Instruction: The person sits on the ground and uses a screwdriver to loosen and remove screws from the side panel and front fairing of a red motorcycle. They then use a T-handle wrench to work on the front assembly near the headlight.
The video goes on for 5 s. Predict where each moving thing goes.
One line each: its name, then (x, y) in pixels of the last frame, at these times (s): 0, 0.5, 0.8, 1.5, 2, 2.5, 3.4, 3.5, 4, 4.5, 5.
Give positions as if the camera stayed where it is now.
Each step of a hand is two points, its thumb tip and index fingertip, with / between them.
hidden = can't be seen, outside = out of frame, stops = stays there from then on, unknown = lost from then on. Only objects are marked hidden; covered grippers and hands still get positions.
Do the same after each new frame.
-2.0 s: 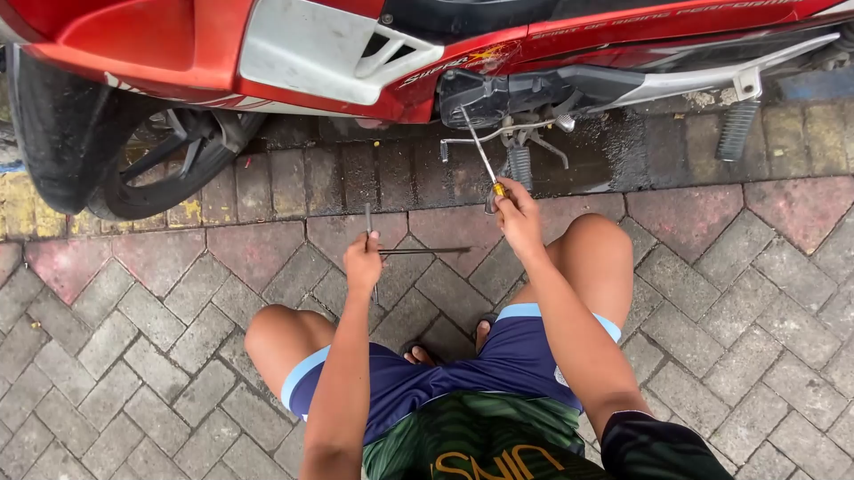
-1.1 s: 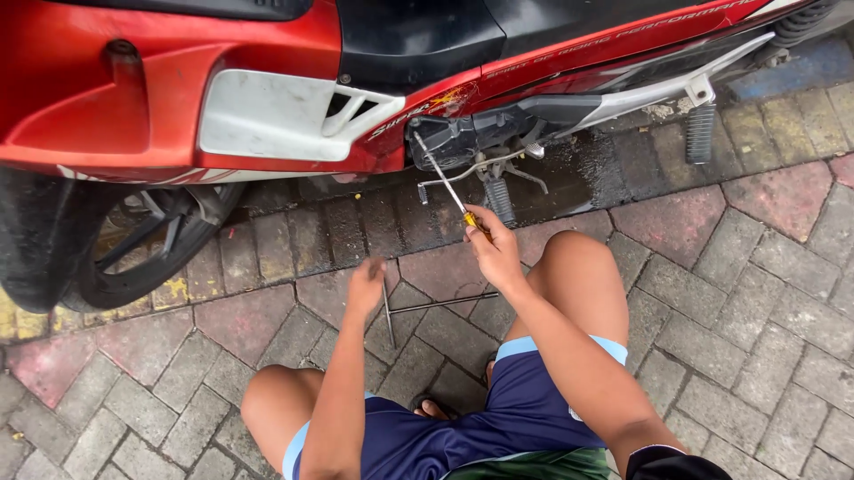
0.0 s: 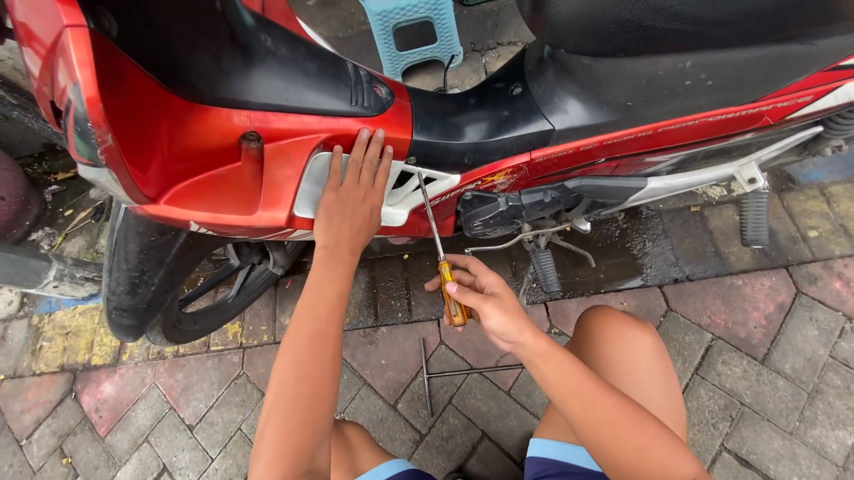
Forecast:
yellow-handled screwdriver: (439, 249) (429, 235) (428, 235) (432, 236) (435, 233) (437, 234) (433, 232) (432, 231) (432, 233) (445, 226) (429, 221)
right hand: (449, 286)/(442, 260) (437, 265)/(429, 243) (434, 264)/(429, 242) (437, 267)/(432, 243) (440, 265)/(436, 241) (444, 267)/(439, 243) (439, 267)/(435, 242) (439, 267)/(434, 242) (439, 267)/(433, 243) (460, 239)/(447, 230) (445, 237)/(425, 228)

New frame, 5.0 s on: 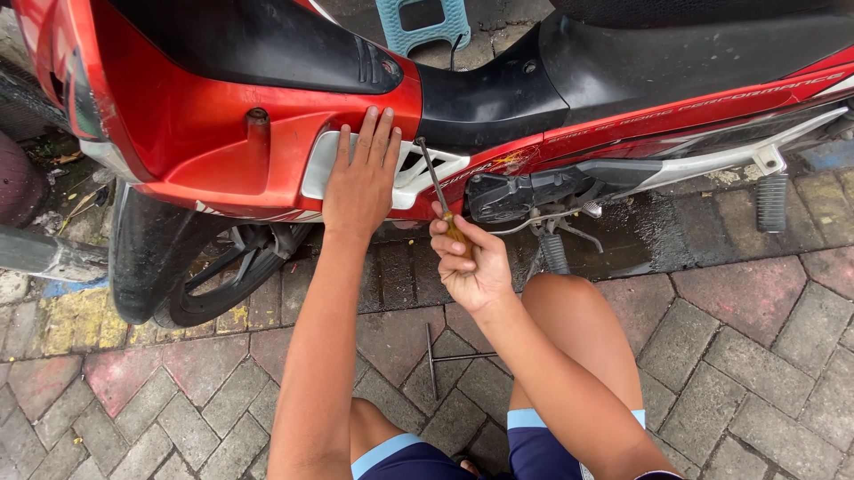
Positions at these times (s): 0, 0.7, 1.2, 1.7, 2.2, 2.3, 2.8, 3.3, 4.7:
yellow-handled screwdriver: (442, 203) (456, 198) (461, 199) (464, 197) (459, 207) (462, 210) stops
left hand: (380, 176)/(398, 130) (388, 175)/(403, 134) (386, 175)/(401, 135) (440, 176)/(431, 156) (417, 158)/(431, 161) (416, 160)/(431, 158) (415, 154)/(428, 148) stops
right hand: (457, 219)/(437, 210) (459, 236)/(471, 197) (480, 231)/(471, 215) (482, 217)/(473, 212) (443, 251)/(469, 209) (463, 238)/(474, 217) (494, 241)/(471, 239) (481, 246)/(485, 219) (483, 243)/(480, 230)

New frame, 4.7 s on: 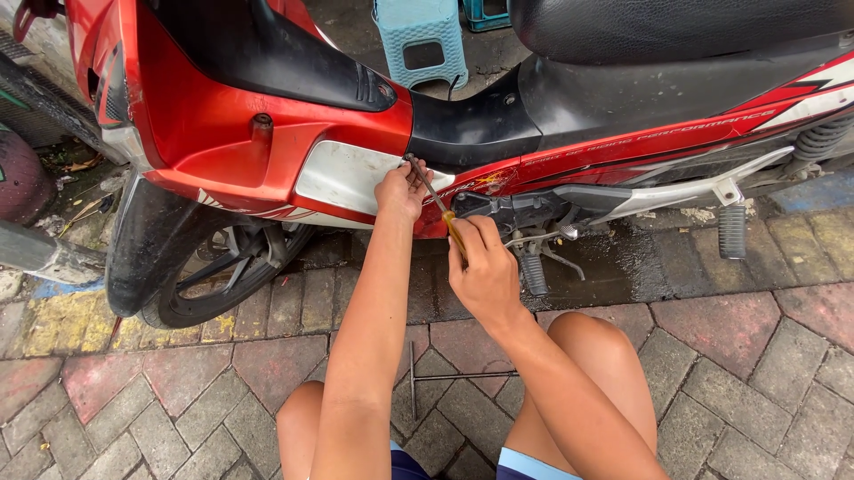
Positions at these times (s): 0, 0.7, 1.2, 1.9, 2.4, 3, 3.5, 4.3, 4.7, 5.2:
yellow-handled screwdriver: (442, 208) (442, 211) (444, 210) (442, 214) (443, 213) (446, 218) (459, 225) (485, 214) (493, 210) (496, 210)
right hand: (455, 236)/(452, 223) (457, 239)/(449, 226) (462, 242)/(452, 225) (456, 244)/(452, 226) (453, 246)/(453, 226) (458, 247)/(452, 226) (470, 247)/(474, 231) (499, 237)/(505, 220) (506, 232)/(513, 217) (509, 230)/(516, 215)

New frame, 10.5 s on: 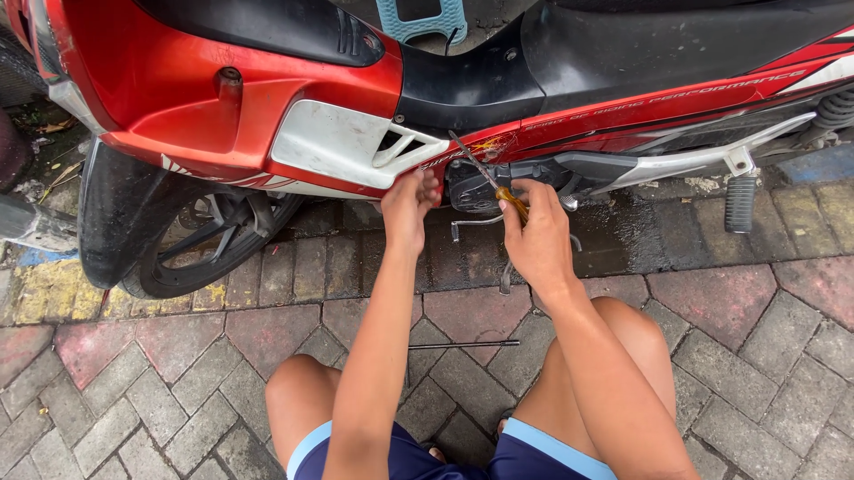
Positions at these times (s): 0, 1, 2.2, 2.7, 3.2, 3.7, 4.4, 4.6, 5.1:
yellow-handled screwdriver: (492, 184) (476, 158) (452, 175) (294, 15) outside outside outside stops
left hand: (420, 175)/(431, 172) (250, 143)/(251, 144) outside outside outside outside outside outside outside
right hand: (506, 202)/(515, 185) (504, 197)/(511, 168) (458, 216)/(446, 195) (337, 52)/(328, 34) (328, 9)/outside (322, 3)/outside outside outside outside

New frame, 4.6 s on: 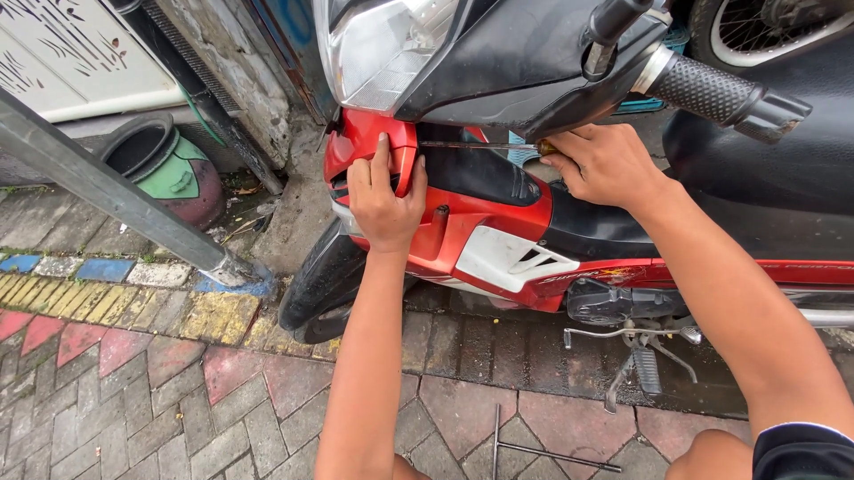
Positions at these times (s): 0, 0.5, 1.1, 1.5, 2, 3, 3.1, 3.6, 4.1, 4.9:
right hand: (548, 155)/(541, 138) (546, 160)/(547, 143) (550, 154)/(549, 139) (552, 156)/(550, 136) (553, 152)/(552, 135) (536, 154)/(537, 147) (535, 153)/(535, 142) (553, 151)/(557, 139) (557, 163)/(562, 153) (547, 171)/(553, 146)

